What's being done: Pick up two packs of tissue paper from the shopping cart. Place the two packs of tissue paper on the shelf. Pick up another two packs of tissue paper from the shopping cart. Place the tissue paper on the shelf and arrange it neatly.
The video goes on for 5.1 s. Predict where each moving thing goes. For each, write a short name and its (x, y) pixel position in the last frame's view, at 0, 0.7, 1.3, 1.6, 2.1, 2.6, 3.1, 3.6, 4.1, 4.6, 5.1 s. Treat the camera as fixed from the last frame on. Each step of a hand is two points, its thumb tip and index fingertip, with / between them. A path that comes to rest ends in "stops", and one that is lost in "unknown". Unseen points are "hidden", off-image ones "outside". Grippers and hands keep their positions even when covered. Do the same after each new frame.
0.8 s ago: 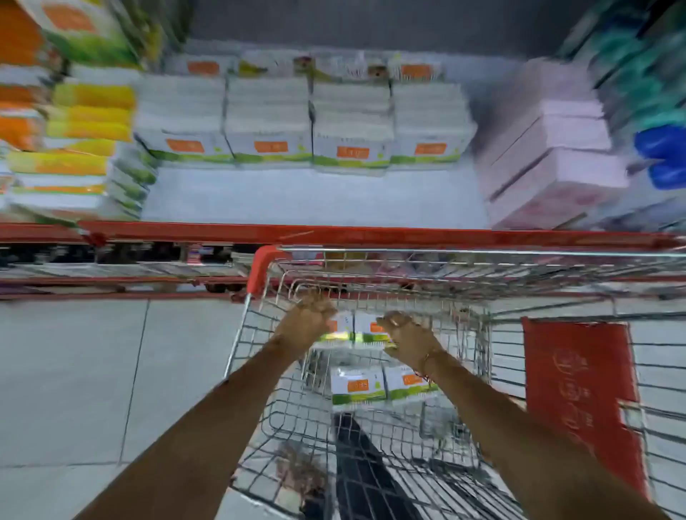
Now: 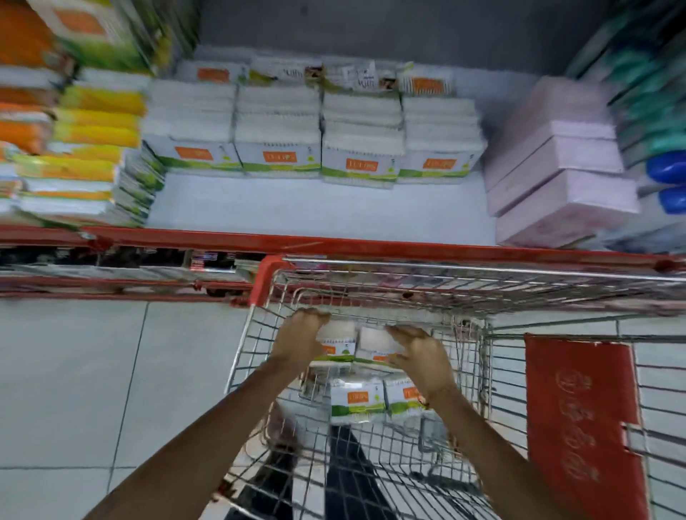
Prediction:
white tissue pack with orange label: (333, 342) (206, 192) (182, 201) (175, 202) (175, 202) (175, 202) (175, 202) (175, 202) (175, 202) (182, 182) (181, 166)
white tissue pack with orange label: (378, 346) (282, 194) (259, 205) (268, 208) (268, 208) (268, 208) (268, 208) (268, 208) (268, 208) (273, 190) (275, 171)
white tissue pack with orange label: (357, 399) (357, 399) (357, 399) (357, 399) (365, 397) (367, 383) (388, 233) (388, 213) (376, 213) stops
white tissue pack with orange label: (407, 395) (407, 395) (407, 395) (407, 395) (403, 396) (412, 379) (476, 224) (456, 216) (462, 218) stops
left hand: (327, 349)/(328, 316) (185, 213)/(180, 148) (201, 226)/(198, 171) (318, 282)/(319, 280) (355, 416)/(354, 370) (351, 390)/(359, 350) (362, 255)/(372, 190) (357, 220)/(388, 167) (220, 186)/(232, 218) (170, 173)/(181, 189) (184, 161)/(198, 182)
right hand: (383, 356)/(385, 322) (291, 216)/(290, 160) (262, 223)/(268, 177) (357, 299)/(360, 297) (416, 403)/(404, 362) (429, 416)/(416, 371) (485, 253)/(498, 195) (466, 236)/(462, 185) (358, 231)/(353, 223) (271, 190)/(283, 198) (271, 175)/(283, 195)

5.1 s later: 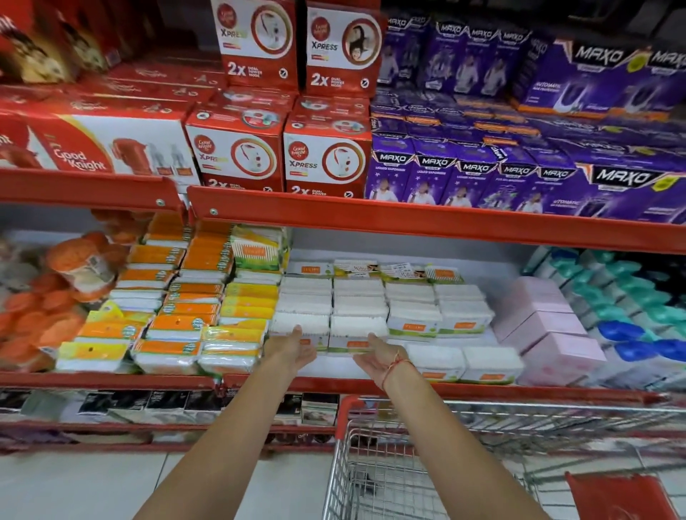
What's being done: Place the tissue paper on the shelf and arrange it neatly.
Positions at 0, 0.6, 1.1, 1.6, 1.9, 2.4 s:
white tissue pack with orange label: (434, 361) (437, 362) (417, 336) stops
white tissue pack with orange label: (491, 365) (489, 362) (474, 338) stops
left hand: (304, 328)/(303, 340) (429, 352)/(421, 368) (411, 331)/(402, 336) (376, 309)/(368, 310) (325, 332)/(306, 283) (352, 348)/(324, 277)
right hand: (362, 336)/(362, 349) (494, 361)/(487, 369) (473, 334)/(474, 342) (406, 313)/(412, 301) (345, 336)/(367, 278) (356, 332)/(383, 272)

